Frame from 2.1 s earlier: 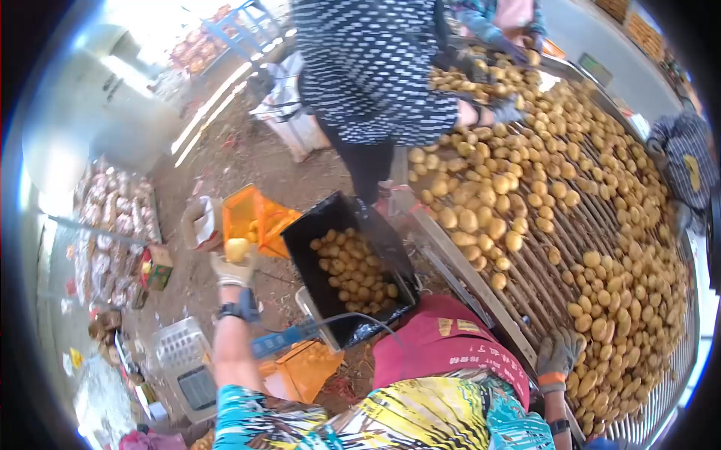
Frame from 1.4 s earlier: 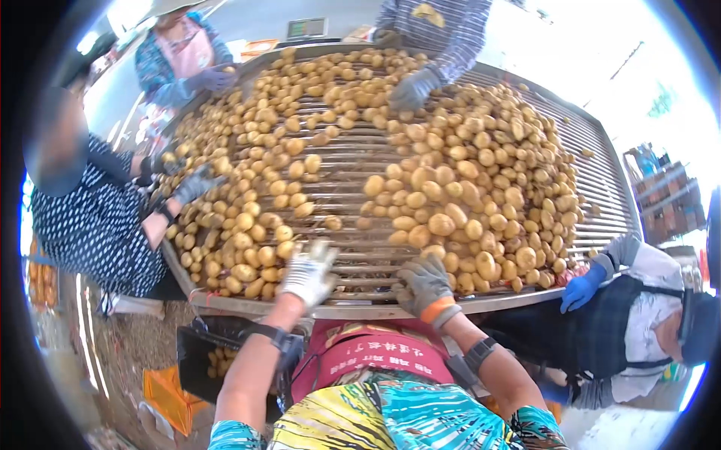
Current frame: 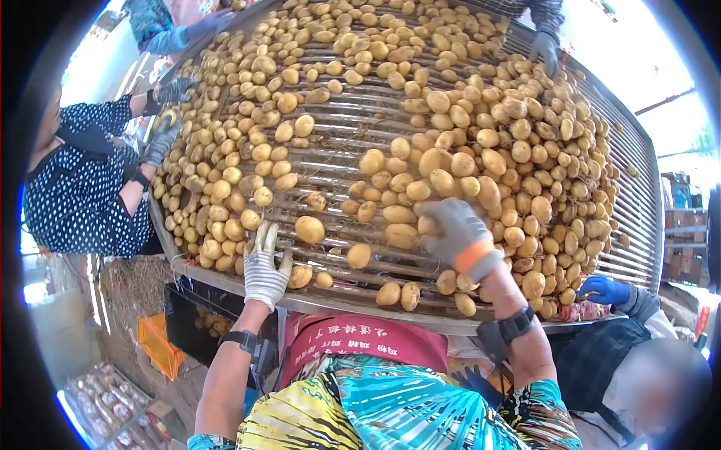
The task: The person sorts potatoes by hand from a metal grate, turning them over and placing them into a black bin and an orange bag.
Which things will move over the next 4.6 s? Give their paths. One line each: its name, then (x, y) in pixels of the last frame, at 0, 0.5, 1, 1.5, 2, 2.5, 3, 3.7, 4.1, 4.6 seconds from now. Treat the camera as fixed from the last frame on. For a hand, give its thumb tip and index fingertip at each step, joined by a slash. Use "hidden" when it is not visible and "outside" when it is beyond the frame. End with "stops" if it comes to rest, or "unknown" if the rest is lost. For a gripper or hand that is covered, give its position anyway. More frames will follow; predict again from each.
handful of three potatoes: hidden hidden (294, 249) (307, 246) (403, 324) (264, 361) (195, 363) hidden hidden hidden
oval yellow potato: (389, 294) (389, 294) (389, 294) (389, 294) (389, 294) (389, 294) (389, 294) (389, 294) (389, 294) (355, 283)
potato with dark blemishes: (410, 296) (410, 296) (410, 296) (410, 296) (410, 296) (410, 296) (410, 296) (410, 296) (410, 296) (373, 286)
left hand: (286, 255)/(273, 226) (279, 253)/(268, 225) (273, 252)/(265, 225) (274, 252)/(266, 224) (281, 252)/(267, 224) (254, 300)/(289, 295) (172, 354)/(182, 327) (200, 324)/(209, 313) (312, 283)/(312, 244) (305, 283)/(302, 242)
right hand: (433, 230)/(425, 207) (399, 239)/(398, 223) (297, 259)/(292, 233) (305, 262)/(309, 234) (432, 310)/(402, 293) (268, 378)/(239, 342) (228, 370)/(216, 340) (307, 357)/(310, 334) (390, 354)/(392, 341) (365, 300)/(372, 273)

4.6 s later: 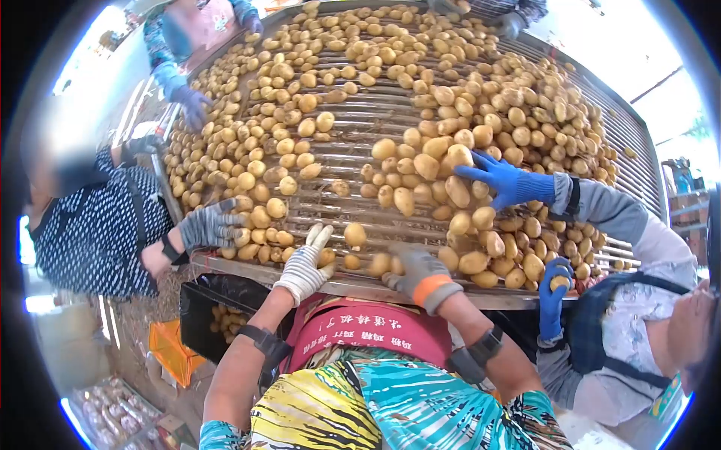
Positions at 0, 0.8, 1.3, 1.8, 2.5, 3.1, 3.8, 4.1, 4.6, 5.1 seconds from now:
oval yellow potato: (381, 263) (288, 298) (271, 330) (235, 335) hidden hidden hidden hidden hidden hidden
potato with dark blemishes: (398, 265) (355, 268) (355, 268) (355, 268) (355, 268) (288, 283) (253, 329) (239, 335) (254, 316) (274, 316)
oval yellow potato: hidden hidden hidden hidden hidden hidden (267, 215) (324, 224) (325, 242) (325, 242)
left hand: (331, 266)/(327, 227) (282, 273)/(286, 251) (237, 294)/(268, 281) (226, 327)/(233, 318) (256, 283)/(250, 262) (287, 261)/(307, 237) (233, 303)/(241, 280) (204, 308)/(229, 295) (213, 275)/(255, 264) (230, 264)/(282, 260)
right hand: (392, 276)/(397, 251) (324, 229)/(320, 221) (266, 267)/(261, 244) (302, 308)/(306, 294) (357, 275)/(368, 259) (309, 267)/(309, 239) (269, 218)/(259, 203) (295, 226)/(297, 214) (251, 292)/(257, 272) (255, 300)/(260, 289)

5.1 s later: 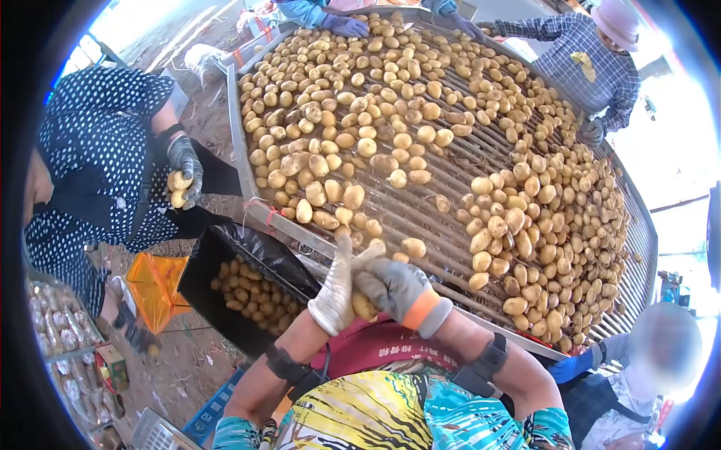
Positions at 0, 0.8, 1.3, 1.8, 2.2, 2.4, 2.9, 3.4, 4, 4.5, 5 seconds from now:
round yellow potato: hidden (423, 278) (401, 297) (360, 302) hidden hidden hidden hidden hidden hidden hidden
handful of large potatoes: hidden hidden hidden hidden hidden hidden hidden hidden hidden (524, 226) (538, 189)
left hand: (341, 235)/(385, 250) (353, 290)/(352, 266) (401, 272)/(418, 270) (364, 287)/(359, 256) (313, 287)/(305, 256) (404, 281)/(417, 250) (405, 245)/(406, 216) (404, 244)/(405, 212) stops
right hand: (360, 284)/(360, 273) (417, 282)/(410, 263) (425, 299)/(419, 287) (395, 306)/(397, 306) (481, 288)/(485, 277) (495, 279)/(506, 260) (502, 238)/(506, 216) (466, 237)/(465, 212) (521, 246)/(494, 220) (520, 194)/(509, 206) (476, 189)/(471, 177)

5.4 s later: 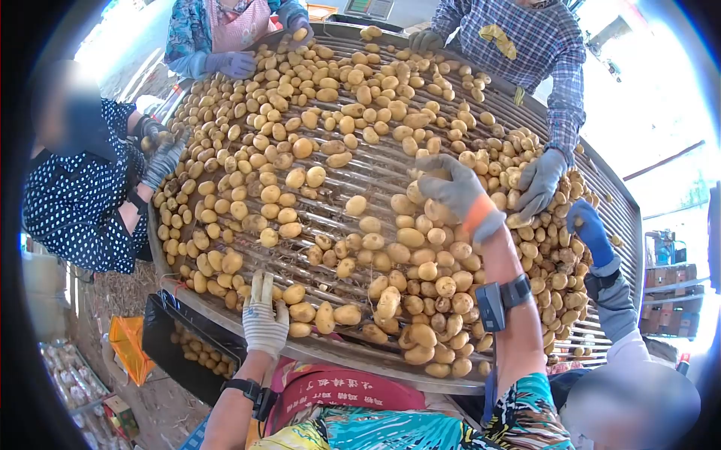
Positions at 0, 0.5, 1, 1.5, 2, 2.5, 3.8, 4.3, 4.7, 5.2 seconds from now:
handful of large potatoes: (428, 183) (416, 188) (371, 359) (305, 395) (244, 367) (208, 382) (119, 359) hidden hidden hidden
left hand: (277, 304)/(268, 275) (275, 304)/(262, 275) (293, 316)/(276, 282) (296, 355)/(304, 319) (224, 330)/(261, 330) (198, 366)/(225, 342) (113, 360)/(120, 354) (311, 356)/(321, 326) (285, 303)/(274, 266) (287, 310)/(270, 274)
right hand: (426, 183)/(420, 167) (414, 194)/(424, 178) (400, 325)/(356, 330) (313, 358)/(288, 360) (235, 380)/(245, 344) (209, 374)/(212, 363) (318, 360)/(308, 346) (382, 383)/(373, 370) (413, 375)/(424, 360) (349, 294)/(345, 262)

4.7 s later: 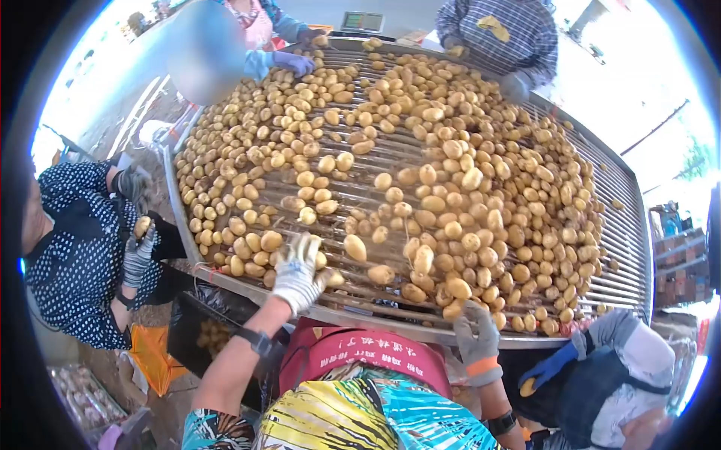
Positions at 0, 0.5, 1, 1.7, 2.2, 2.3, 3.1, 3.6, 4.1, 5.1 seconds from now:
round yellow potato: hidden hidden hidden hidden hidden hidden (436, 219) (415, 283) (373, 268) hidden
right hand: (455, 322)/(463, 307) (387, 255)/(380, 227) (406, 162)/(409, 137) (367, 173)/(373, 151) (327, 204)/(324, 191) (344, 187)/(340, 182) (432, 242)/(425, 220) (411, 315)/(400, 296) (375, 296)/(365, 277) (455, 249)/(456, 233)

